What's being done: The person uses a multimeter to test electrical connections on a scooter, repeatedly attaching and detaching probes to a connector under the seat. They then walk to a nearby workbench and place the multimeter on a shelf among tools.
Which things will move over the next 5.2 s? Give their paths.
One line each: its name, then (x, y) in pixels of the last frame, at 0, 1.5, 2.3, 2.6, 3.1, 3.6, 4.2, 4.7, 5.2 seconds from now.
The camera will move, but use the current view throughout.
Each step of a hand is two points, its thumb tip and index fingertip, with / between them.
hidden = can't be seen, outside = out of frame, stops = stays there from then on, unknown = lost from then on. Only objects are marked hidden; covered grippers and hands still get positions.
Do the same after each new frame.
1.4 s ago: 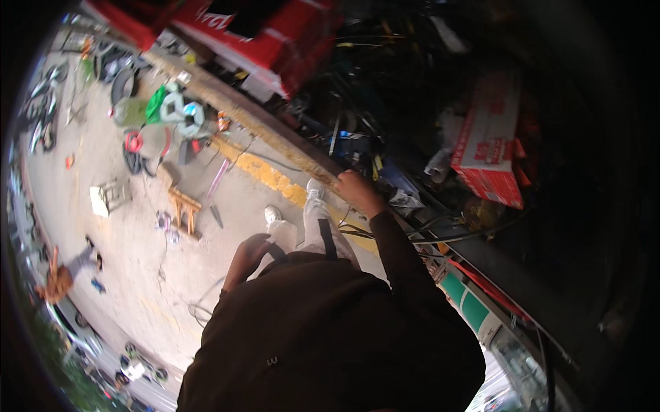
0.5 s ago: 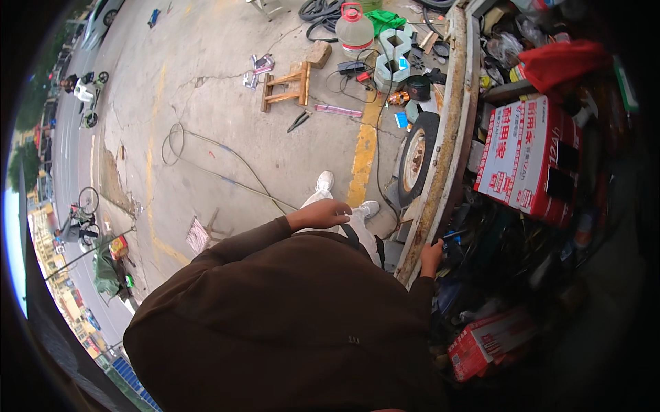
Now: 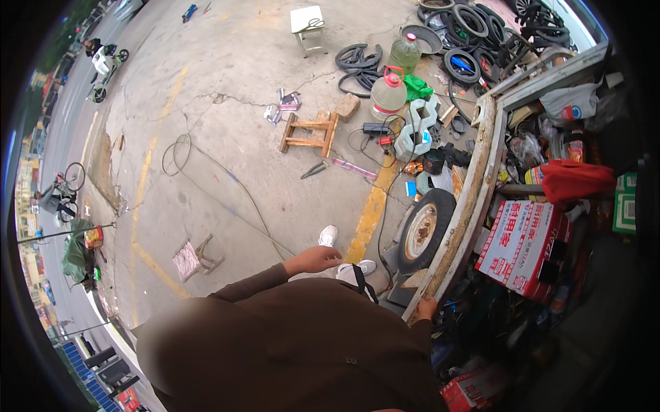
black oblong tool: hidden hidden hidden hidden hidden hidden (491, 304) (491, 301) (489, 324)
left hand: (339, 262)/(340, 259) (329, 241)/(332, 237) (366, 281)/(365, 278) (377, 290)/(375, 286) (387, 292)/(385, 291) (387, 294)/(385, 292) (388, 292)/(385, 290) stops
right hand: (422, 300)/(426, 297) (393, 295)/(396, 294) (484, 319)/(489, 316) (482, 317)/(489, 313) (446, 312)/(449, 309) (442, 314)/(445, 310) (461, 338)/(463, 334) (480, 314)/(487, 308) (484, 325)/(490, 324)

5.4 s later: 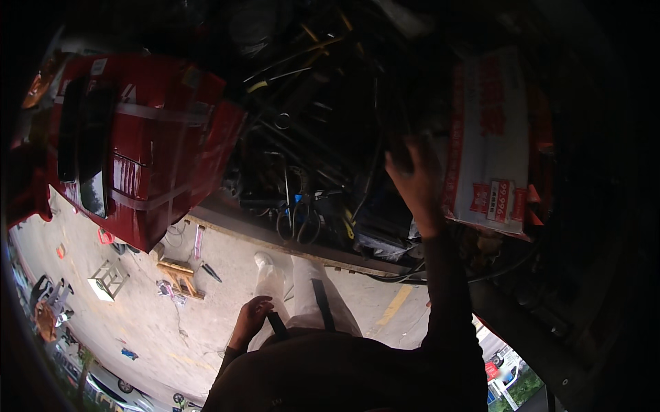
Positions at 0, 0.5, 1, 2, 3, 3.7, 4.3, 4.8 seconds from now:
black oblong tool: (397, 146) (371, 190) hidden hidden hidden hidden hidden hidden
yellow T-handle wrench: (316, 40) (316, 40) (316, 40) (316, 40) (361, 80) stops
small black block-shaped tool: hidden hidden hidden hidden hidden (385, 165) (331, 207) hidden
left hand: (268, 305)/(270, 300) (271, 303)/(273, 299) (270, 303)/(272, 298) (272, 302)/(274, 297) (271, 302)/(274, 298) (273, 302)/(275, 296) (268, 300)/(271, 294) (168, 233)/(171, 220)
right hand: (387, 156)/(399, 139) (364, 202)/(370, 171) (281, 143)/(275, 113) (380, 162)/(373, 154) (370, 147)/(358, 139) (381, 187)/(373, 171) (330, 226)/(329, 209) (346, 167)/(360, 147)

